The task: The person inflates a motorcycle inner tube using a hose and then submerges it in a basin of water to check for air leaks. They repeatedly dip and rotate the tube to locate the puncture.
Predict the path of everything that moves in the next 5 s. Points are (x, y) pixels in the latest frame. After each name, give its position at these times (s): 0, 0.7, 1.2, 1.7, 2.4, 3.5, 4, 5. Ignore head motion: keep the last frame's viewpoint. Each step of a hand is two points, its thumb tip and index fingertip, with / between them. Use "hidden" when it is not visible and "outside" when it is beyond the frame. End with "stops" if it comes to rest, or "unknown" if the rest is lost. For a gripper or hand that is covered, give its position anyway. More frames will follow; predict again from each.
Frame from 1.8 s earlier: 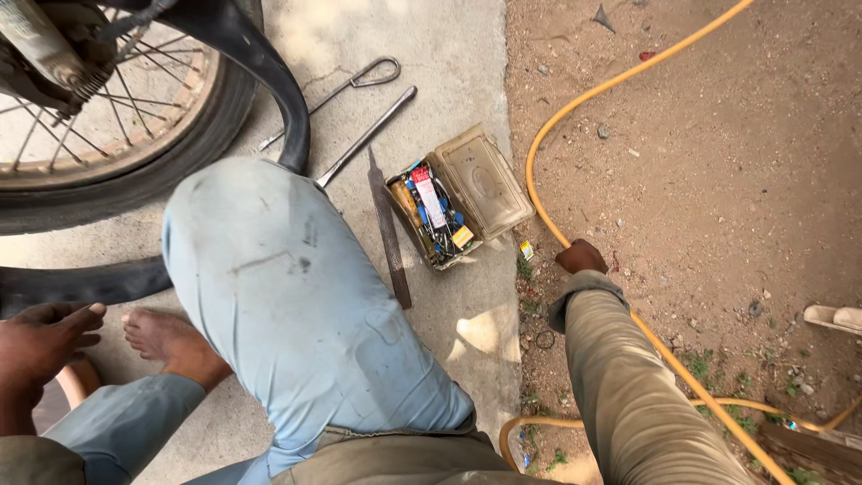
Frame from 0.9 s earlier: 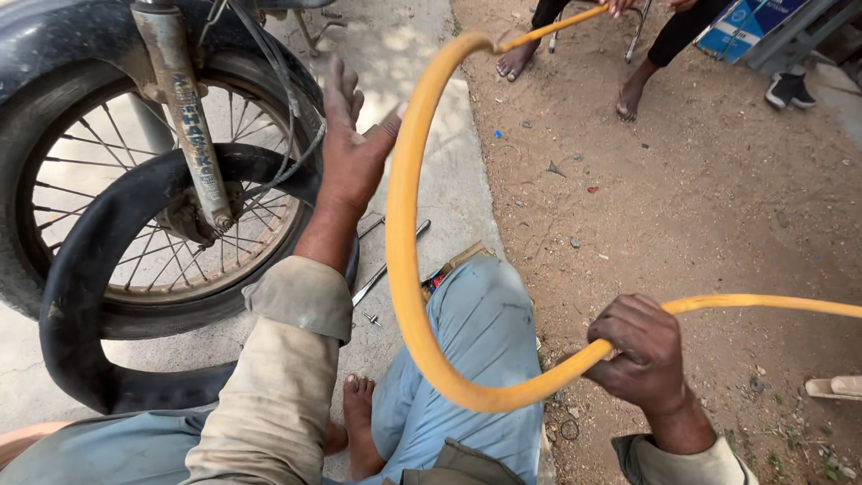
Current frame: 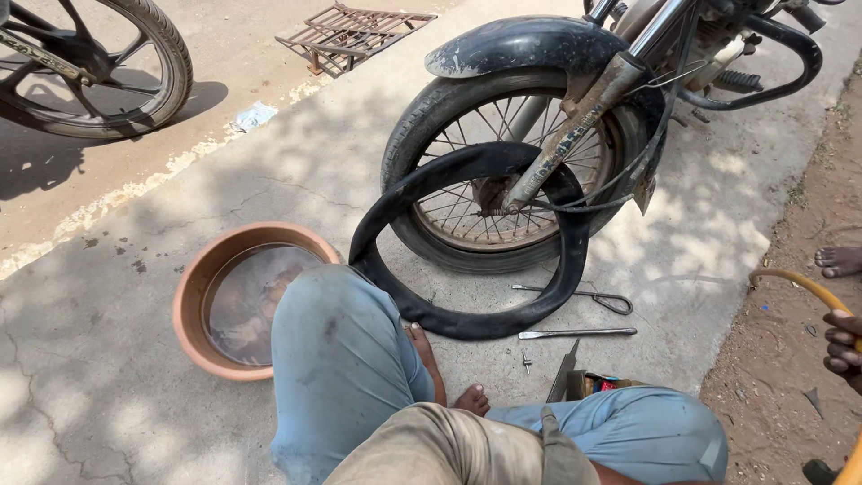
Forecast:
yellow air hose: (822, 294) (813, 430) (683, 325) (576, 214) (579, 244) (589, 238) (590, 223) (691, 235)
black rubber inner tube: (451, 323) (451, 323) (451, 323) (451, 323) (434, 274) (469, 308) stops
left hand: outside/(790, 469) (673, 280)/(692, 260) (614, 267)/(599, 264) (479, 231)/(458, 221) (423, 259)/(415, 263) (434, 286)/(442, 305) (450, 269)/(431, 294) (454, 292)/(437, 314)

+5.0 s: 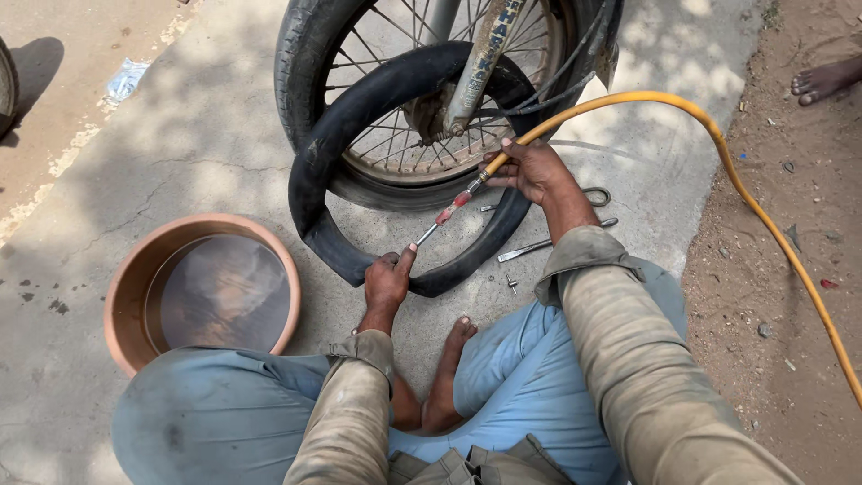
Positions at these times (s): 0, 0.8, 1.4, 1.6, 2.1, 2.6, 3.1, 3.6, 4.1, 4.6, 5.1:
yellow air hose: (680, 102) (769, 113) (761, 116) (654, 96) (610, 117) (595, 104) (622, 109) (612, 110) (616, 111) (638, 114) (721, 99)
black rubber inner tube: (424, 283) (347, 279) (380, 254) (394, 252) (399, 263) (402, 266) (413, 270) (410, 268) (409, 269) (410, 269) (403, 262)
left hand: (413, 246)/(403, 272) (386, 272)/(350, 269) (407, 255)/(380, 243) (411, 241)/(378, 233) (408, 237)/(384, 241) (398, 234)/(384, 249) (397, 238)/(386, 252) (397, 239)/(384, 251) (396, 239)/(384, 253) (398, 241)/(382, 253) (405, 257)/(378, 247)
right hand: (505, 137)/(499, 144) (540, 91)/(522, 97) (551, 96)/(535, 105) (506, 113)/(497, 125) (505, 120)/(497, 134) (498, 124)/(491, 136) (495, 130)/(490, 144) (492, 127)/(487, 141) (490, 128)/(485, 142) (494, 128)/(491, 140) (702, 148)/(698, 165)

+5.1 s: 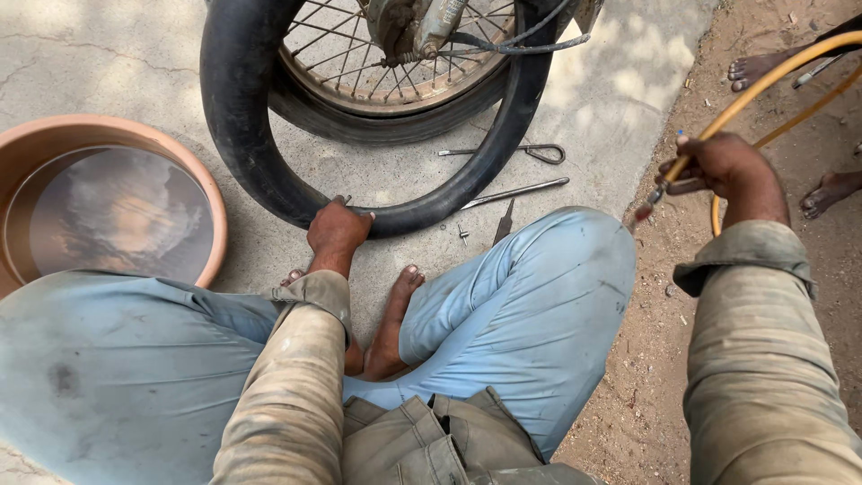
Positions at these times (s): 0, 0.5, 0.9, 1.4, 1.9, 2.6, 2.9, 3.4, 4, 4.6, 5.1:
yellow air hose: (748, 97) (701, 210) stops
black rubber inner tube: (370, 222) (365, 227) (298, 250) (302, 214) (428, 223) (365, 220) (361, 224) (407, 268) (429, 251) (394, 269) (396, 274)
round terracotta-colored plastic basin: (101, 216) (101, 216) (101, 216) (101, 216) (101, 216) (165, 213) (199, 208) (281, 239) (387, 246) (395, 228) (390, 223)
left hand: (370, 216)/(340, 201) (370, 209)/(349, 204) (390, 226)/(365, 214) (392, 214)/(372, 200) (265, 102)/(238, 93) (80, 245)/(38, 245) (85, 254)/(59, 257) (170, 248)/(153, 253) (312, 216)/(307, 223) (334, 196)/(335, 205) (287, 142)/(284, 152)
right hand: (682, 142)/(674, 159) (572, 347)/(568, 354) (526, 353)/(522, 361) (527, 362)/(523, 367) (621, 161)/(623, 146) (320, 187)/(314, 186) (314, 194)/(301, 185) (375, 218)/(366, 209) (465, 236)/(469, 229) (472, 228)/(474, 223) (478, 222)/(475, 215)

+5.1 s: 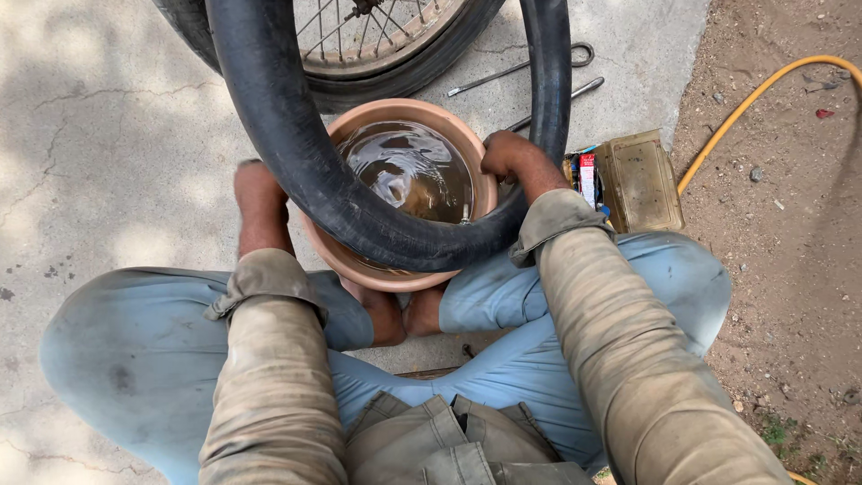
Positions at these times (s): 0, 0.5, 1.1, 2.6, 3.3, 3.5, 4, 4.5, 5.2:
black rubber inner tube: (411, 245) (434, 236) (417, 206) (413, 159) (416, 166) (417, 170) (395, 182) (392, 213) (406, 195)
left hand: (266, 141)/(270, 150) (383, 208)/(369, 152) (368, 173)/(365, 139) (387, 125)/(376, 102) (385, 126)/(370, 106) (385, 131)/(372, 107) (366, 147)/(349, 110) (367, 208)/(342, 167) (364, 195)/(328, 164)
right hand: (489, 168)/(486, 161) (519, 221)/(495, 192) (503, 247)/(453, 197) (474, 201)/(443, 173) (461, 201)/(447, 179) (460, 203)/(440, 178) (461, 212)/(430, 189) (439, 218)/(399, 200) (462, 190)/(481, 158)

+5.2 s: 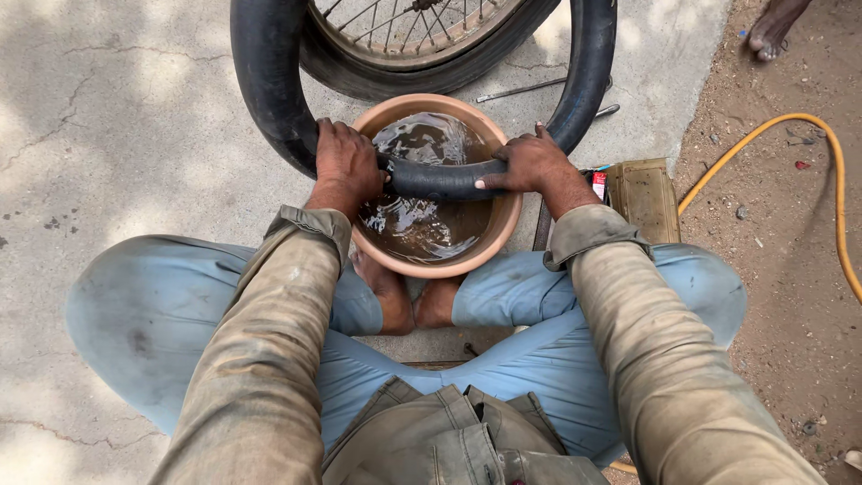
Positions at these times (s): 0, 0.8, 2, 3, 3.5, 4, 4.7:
black rubber inner tube: (431, 181) (421, 164) (447, 176) (542, 107) (426, 165) stops
left hand: (384, 177)/(352, 142) (375, 155)/(356, 138) (391, 215)/(369, 143) (440, 121)/(484, 72) (377, 160)/(368, 143) (386, 168)/(377, 154) (377, 165)/(372, 150)
right hand: (479, 186)/(499, 159) (455, 165)/(482, 156) (517, 171)/(503, 120) (605, 146)/(607, 72) (476, 168)/(476, 158) (468, 173)/(469, 170) (461, 163)/(461, 161)

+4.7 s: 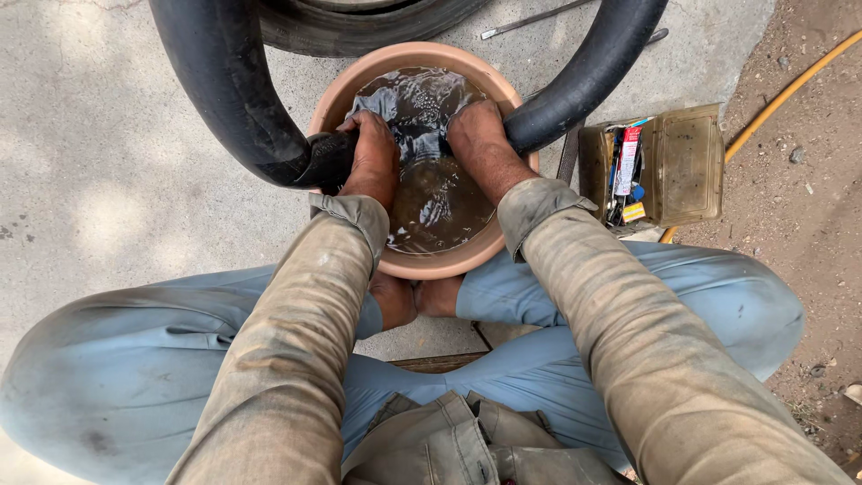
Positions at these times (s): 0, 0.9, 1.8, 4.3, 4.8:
black rubber inner tube: (420, 143) (444, 151) (495, 134) hidden (529, 4)
left hand: (374, 150)/(367, 133) (377, 157)/(381, 131) (456, 193)/(516, 166) unknown
right hand: (466, 136)/(467, 131) (505, 165)/(497, 139) (547, 150)/(557, 109) (546, 81)/(553, 69) (474, 50)/(614, 2)

